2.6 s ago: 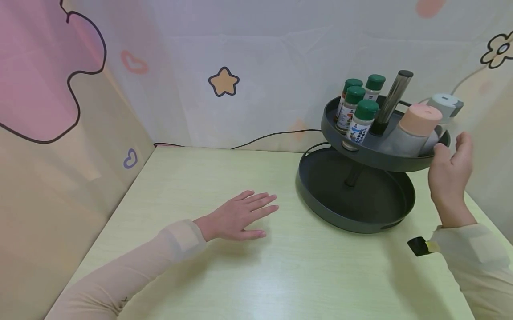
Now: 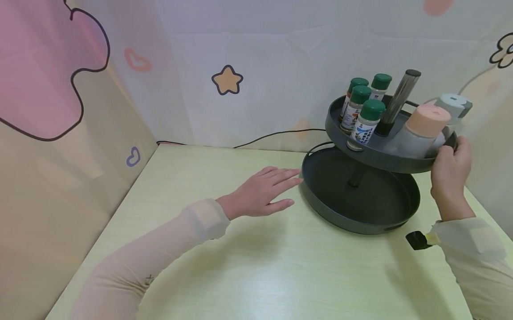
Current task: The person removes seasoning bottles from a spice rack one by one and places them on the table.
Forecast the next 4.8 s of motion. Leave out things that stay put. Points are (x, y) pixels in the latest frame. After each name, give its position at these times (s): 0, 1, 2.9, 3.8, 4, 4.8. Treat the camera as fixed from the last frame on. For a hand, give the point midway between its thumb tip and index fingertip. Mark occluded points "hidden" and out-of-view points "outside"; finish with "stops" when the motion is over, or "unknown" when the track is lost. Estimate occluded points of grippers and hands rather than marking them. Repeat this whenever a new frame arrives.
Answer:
left hand: (296, 190) (308, 181) (343, 143) (355, 132) (357, 132) (362, 129)

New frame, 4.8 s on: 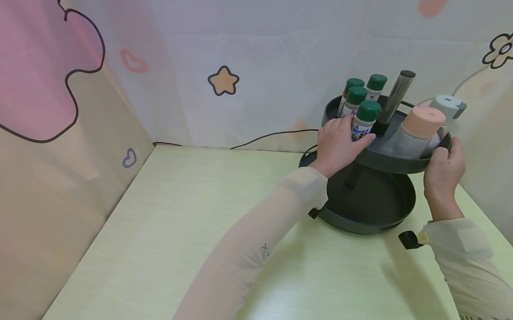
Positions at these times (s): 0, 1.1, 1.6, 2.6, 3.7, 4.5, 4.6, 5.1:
green-capped seasoning bottle with blue and white label: (362, 126) (364, 125) (366, 121) (360, 108) (343, 111) (330, 113) (328, 114) (320, 122)
left hand: (358, 130) (359, 130) (363, 127) (359, 114) (342, 114) (330, 117) (328, 118) (320, 125)

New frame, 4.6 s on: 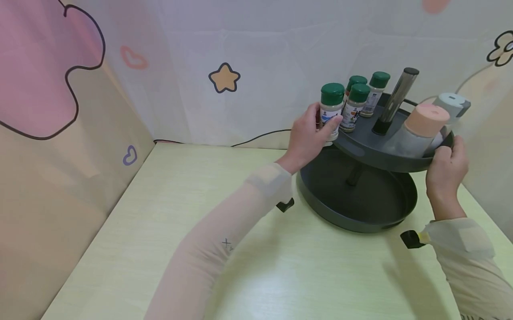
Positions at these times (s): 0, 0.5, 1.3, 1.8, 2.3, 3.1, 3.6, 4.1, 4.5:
green-capped seasoning bottle with blue and white label: (330, 112) (321, 120) (308, 134) (302, 140) (295, 145) (284, 152) (273, 158) (267, 158) (260, 158)
left hand: (330, 116) (322, 123) (310, 136) (304, 141) (298, 145) (285, 152) (276, 158) (270, 159) (263, 159)

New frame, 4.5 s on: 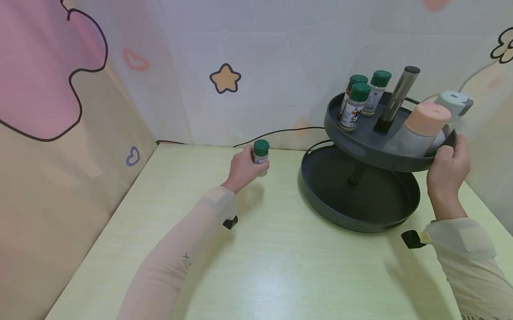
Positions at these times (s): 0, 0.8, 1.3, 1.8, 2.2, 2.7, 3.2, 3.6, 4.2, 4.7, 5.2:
green-capped seasoning bottle with blue and white label: (261, 158) (247, 161) (240, 162) (235, 164) (230, 166) (225, 168) (222, 169) (221, 171) stops
left hand: (264, 159) (251, 158) (244, 161) (239, 164) (235, 165) (229, 166) (227, 167) (226, 169) stops

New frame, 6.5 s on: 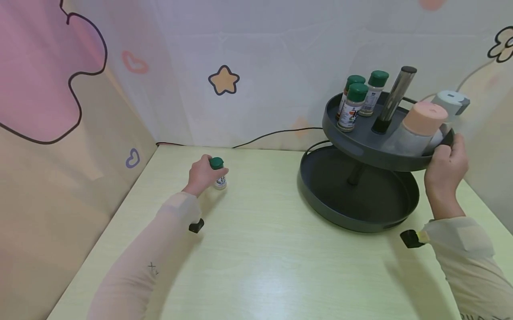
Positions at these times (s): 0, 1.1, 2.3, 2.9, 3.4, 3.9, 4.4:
left hand: (224, 165) (226, 159) (241, 162) (246, 166) (251, 167) (260, 168) (264, 169)

